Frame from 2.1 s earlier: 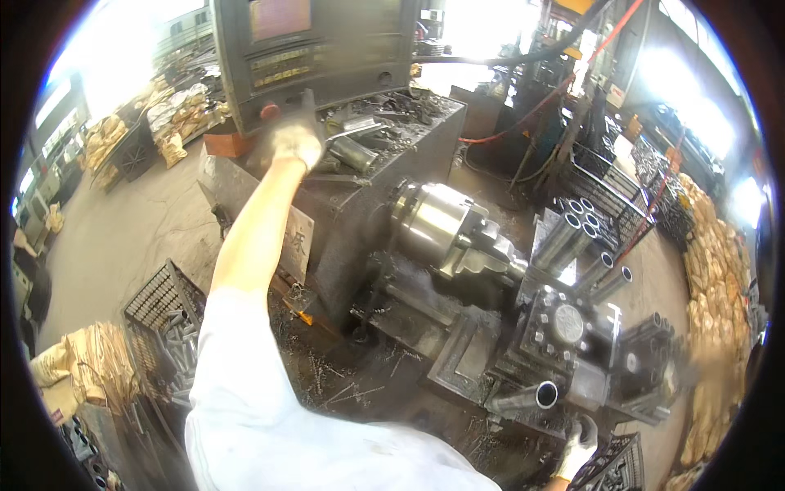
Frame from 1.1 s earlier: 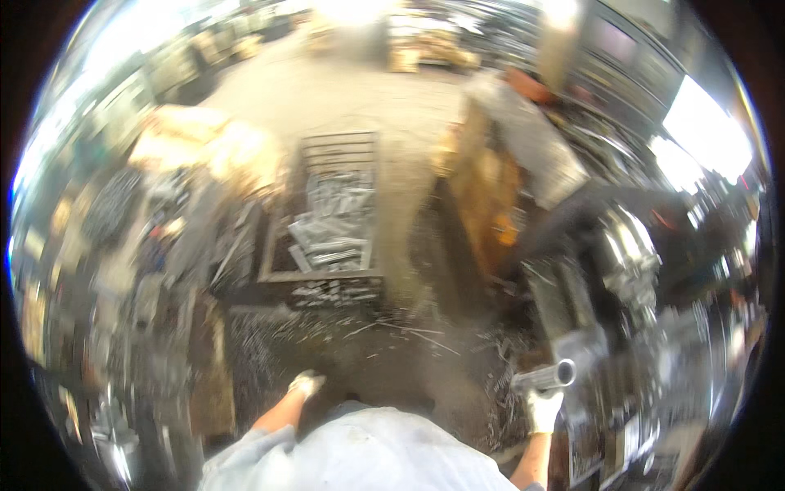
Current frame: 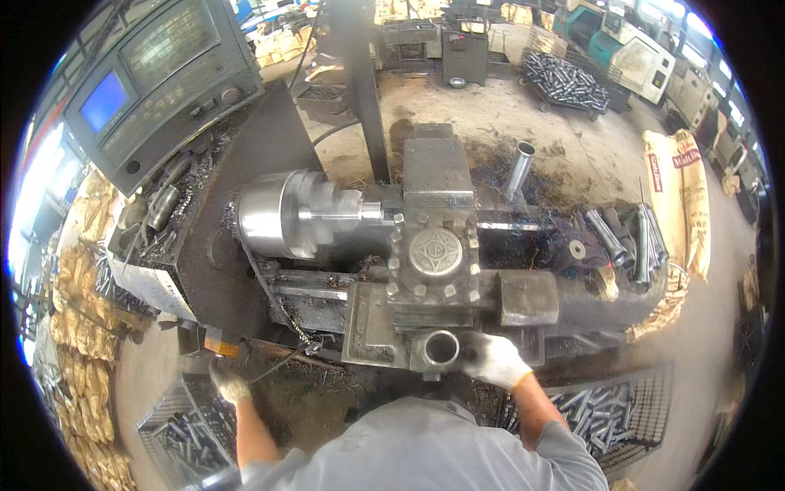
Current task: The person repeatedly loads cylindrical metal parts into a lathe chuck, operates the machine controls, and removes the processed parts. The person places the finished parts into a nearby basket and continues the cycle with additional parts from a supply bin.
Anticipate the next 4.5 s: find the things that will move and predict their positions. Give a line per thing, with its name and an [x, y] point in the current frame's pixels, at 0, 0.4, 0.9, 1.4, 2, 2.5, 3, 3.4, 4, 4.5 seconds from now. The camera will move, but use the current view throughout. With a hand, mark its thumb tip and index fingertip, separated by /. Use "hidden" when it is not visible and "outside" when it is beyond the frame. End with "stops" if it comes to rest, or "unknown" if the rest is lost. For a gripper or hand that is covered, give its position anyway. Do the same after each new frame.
flared steel tube: [369, 210] [369, 210] [369, 210] [368, 211] [495, 129] [298, 380] [354, 370] [350, 387] [351, 375] [463, 413]
split steel sleeve half: hidden hidden hidden hidden [486, 140] [286, 369] [332, 370] [311, 340] [313, 328] [313, 328]
split steel sleeve half: hidden hidden hidden hidden [512, 143] [368, 363] [387, 361] [370, 380] [359, 353] [347, 339]
left hand: [220, 361]/[213, 358] [214, 356]/[224, 350] [322, 403]/[320, 402] [337, 424]/[342, 425] [279, 368]/[279, 370] [352, 311]/[373, 307] [321, 213]/[335, 208] [365, 311]/[372, 311] [364, 341]/[373, 330] [330, 308]/[352, 315]
right hand: [454, 362]/[461, 334] [514, 257]/[512, 241] [429, 172]/[428, 161] [386, 232]/[403, 222] [483, 162]/[509, 125] [330, 384]/[346, 344] [353, 380]/[371, 344] [350, 400]/[356, 357] [356, 375]/[358, 355] [474, 445]/[492, 430]

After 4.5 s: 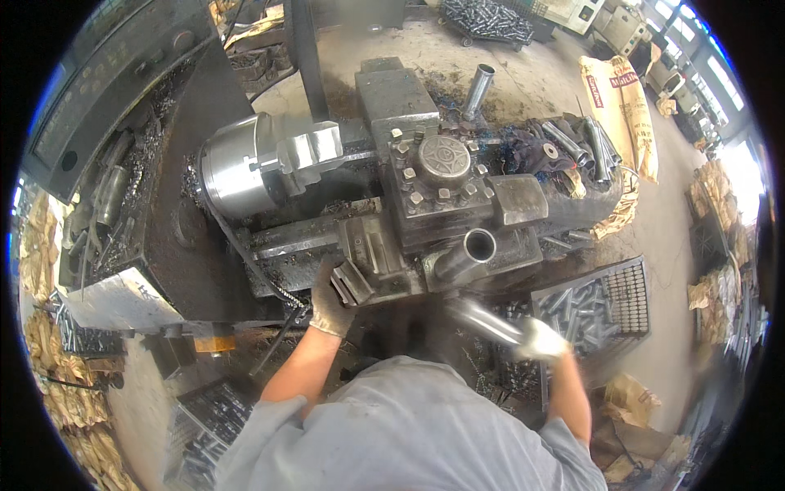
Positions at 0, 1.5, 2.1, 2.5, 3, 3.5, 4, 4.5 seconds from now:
flared steel tube: [464, 257] [359, 99] [359, 140] [345, 135] [349, 141] [349, 141] hidden hidden
split steel sleeve half: [381, 250] [345, 86] hidden hidden hidden hidden hidden hidden
split steel sleeve half: [351, 284] [363, 116] hidden hidden hidden hidden hidden hidden
left hand: [324, 255]/[349, 256] [276, 170]/[254, 118] [243, 337]/[259, 336] [234, 366]/[237, 358] [190, 333]/[164, 330] [169, 90]/[140, 71] outside [584, 462]/[593, 456]
right hand: [506, 353]/[513, 336] [389, 119]/[375, 85] [379, 157]/[380, 138] [355, 153]/[337, 134] [446, 226]/[428, 212] [421, 311]/[409, 297] [341, 403]/[332, 399] outside

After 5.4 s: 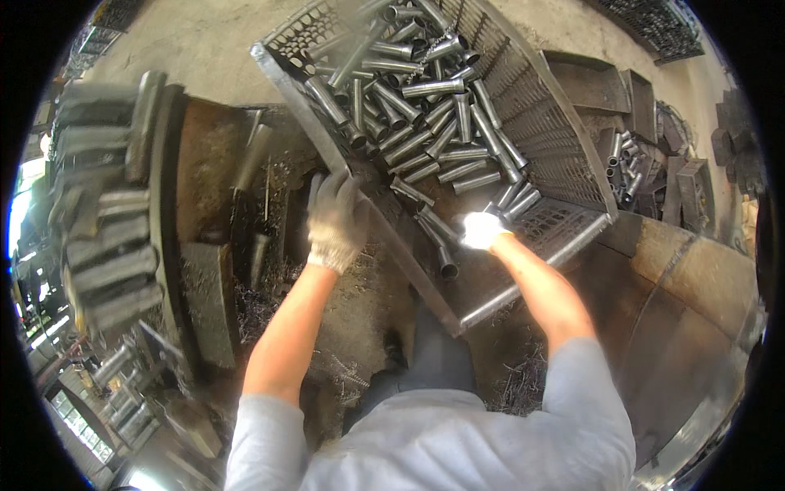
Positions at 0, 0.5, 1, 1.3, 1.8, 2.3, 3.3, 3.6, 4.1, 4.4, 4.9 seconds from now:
flared steel tube: [184, 463] [184, 463] [184, 463] [184, 463] [184, 463] [184, 463] [184, 463] [180, 451] [184, 490] [181, 442] [166, 416]
flared steel tube: hidden hidden [445, 211] [478, 189] outside outside [240, 490] stops
flared steel tube: hidden hidden [437, 225] [461, 205] [318, 484] outside [234, 480] outside stops
left hand: [360, 198]/[358, 175] [368, 181]/[378, 165] [374, 180]/[381, 164] [388, 175]/[382, 149] [277, 456]/[298, 443] outside [245, 469]/[225, 463] [208, 475]/outside [200, 478]/[175, 469] [197, 481]/[180, 485] [190, 480]/[179, 485]
right hand: [461, 238]/[458, 230] [413, 243]/[413, 242] [439, 220]/[444, 220] [464, 215]/[471, 211] outside outside/[261, 481] [177, 470]/[155, 448] [186, 449]/[184, 438] outside/[166, 490] [188, 451]/[180, 434] [167, 417]/[160, 404]

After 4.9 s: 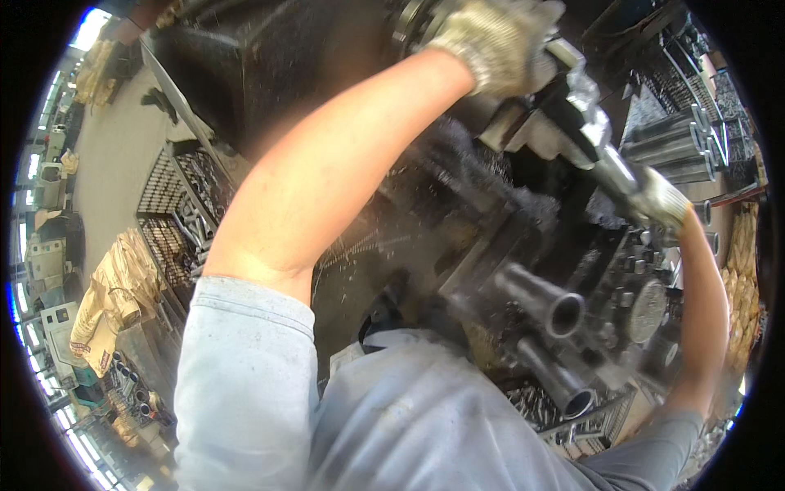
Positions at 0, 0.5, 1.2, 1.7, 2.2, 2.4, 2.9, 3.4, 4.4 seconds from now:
flared steel tube: [617, 174] [607, 283] [482, 361] [564, 374] [560, 384] stops
flared steel tube: [556, 377] [556, 377] [556, 377] [491, 346] [402, 283] [407, 273] [619, 197] [587, 155] [603, 164]
split steel sleeve half: hidden [621, 301] [508, 332] [508, 332] [479, 297] [456, 338] [663, 205] hidden hidden
split steel sleeve half: hidden [582, 311] [421, 290] [464, 339] [398, 274] [398, 263] [578, 184] hidden hidden
steel lathe chuck: [515, 68] [482, 61] stops
left hand: [540, 56]/[551, 5] [549, 282]/[584, 162] [437, 257]/[444, 257] [501, 344]/[502, 292] [375, 213]/[427, 244] [377, 201]/[434, 224] [413, 205]/[416, 189] [272, 201]/[286, 207] outside
right hand: [624, 200]/[623, 172] [595, 356]/[650, 326] [460, 377]/[481, 336] [531, 352]/[552, 341] [470, 280]/[485, 275] [455, 297]/[472, 271] [624, 265]/[652, 201] [587, 190]/[597, 157] [624, 385]/[634, 374]

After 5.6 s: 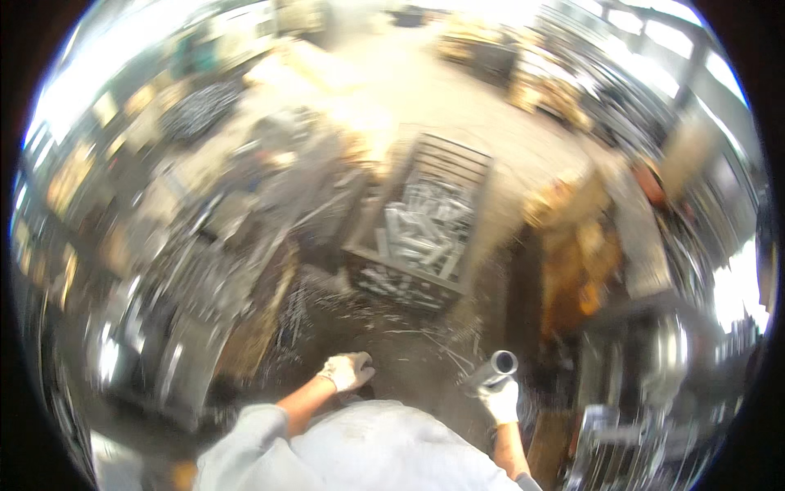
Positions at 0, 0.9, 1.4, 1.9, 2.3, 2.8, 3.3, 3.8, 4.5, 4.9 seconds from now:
flared steel tube: hidden [136, 292] [136, 292] [134, 290] [136, 293] [121, 192] [192, 347] [283, 319] hidden hidden
flared steel tube: [491, 373] [209, 274] [209, 274] [209, 274] [209, 274] [209, 274] [209, 274] [209, 274] [204, 272] [180, 385]
split steel sleeve half: hidden hidden hidden hidden hidden [141, 189] [177, 322] [177, 322] [177, 322] [206, 334]
split steel sleeve half: hidden hidden hidden hidden hidden [133, 200] [207, 354] [209, 338] [212, 366] [202, 387]
steel lathe chuck: [126, 341] [126, 341] [126, 341] [111, 351] stops
left hand: [375, 372]/[370, 362] outside [178, 403]/[160, 412] [112, 333]/[91, 319] [104, 339]/[84, 327] [104, 333]/[81, 322] [188, 337]/[196, 335] [180, 371]/[188, 356] [182, 358]/[201, 349] [170, 378]/[187, 367]
right hand: [478, 384]/[487, 384] [227, 244]/[218, 244] [137, 209]/[143, 204] [154, 284]/[153, 278] [158, 290]/[159, 285] [142, 208]/[134, 179] [205, 352]/[208, 343] [321, 325]/[320, 315] [222, 297]/[218, 277] [217, 340]/[214, 327]

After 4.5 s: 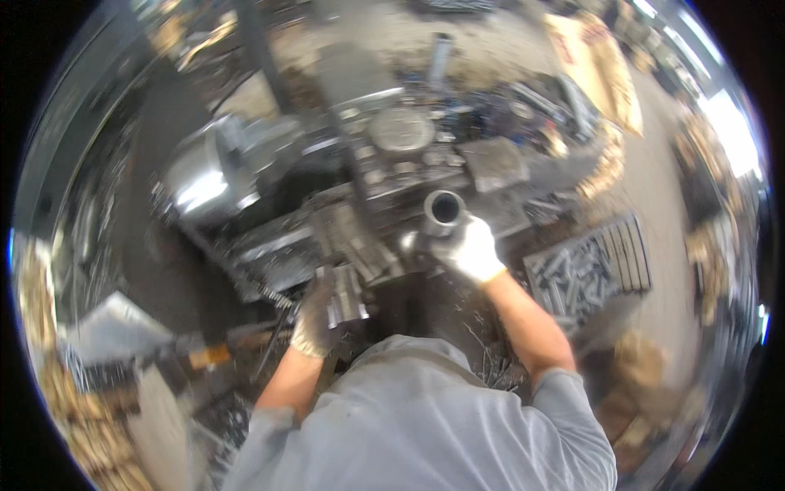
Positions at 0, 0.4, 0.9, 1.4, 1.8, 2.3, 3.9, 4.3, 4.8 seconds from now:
flared steel tube: [442, 218] [299, 305] [310, 239] [309, 111] [312, 131] [300, 127] hidden hidden hidden
split steel sleeve half: [363, 249] [361, 251] [331, 231] [282, 125] hidden hidden hidden hidden hidden
split steel sleeve half: [345, 295] [309, 295] [323, 250] [290, 138] hidden hidden hidden hidden hidden
left hand: [321, 271]/[349, 271] [279, 267]/[310, 268] [294, 203]/[328, 201] [308, 208]/[307, 199] [247, 363]/[249, 359] [228, 375]/[231, 371] outside/[460, 490] [582, 450]/[576, 444] [602, 418]/[595, 420]
right hand: [424, 246]/[435, 217] [366, 263]/[374, 246] [319, 274]/[324, 227] [358, 98]/[347, 91] [339, 153]/[327, 135] [324, 145]/[317, 128] [366, 446]/[353, 445] outside outside

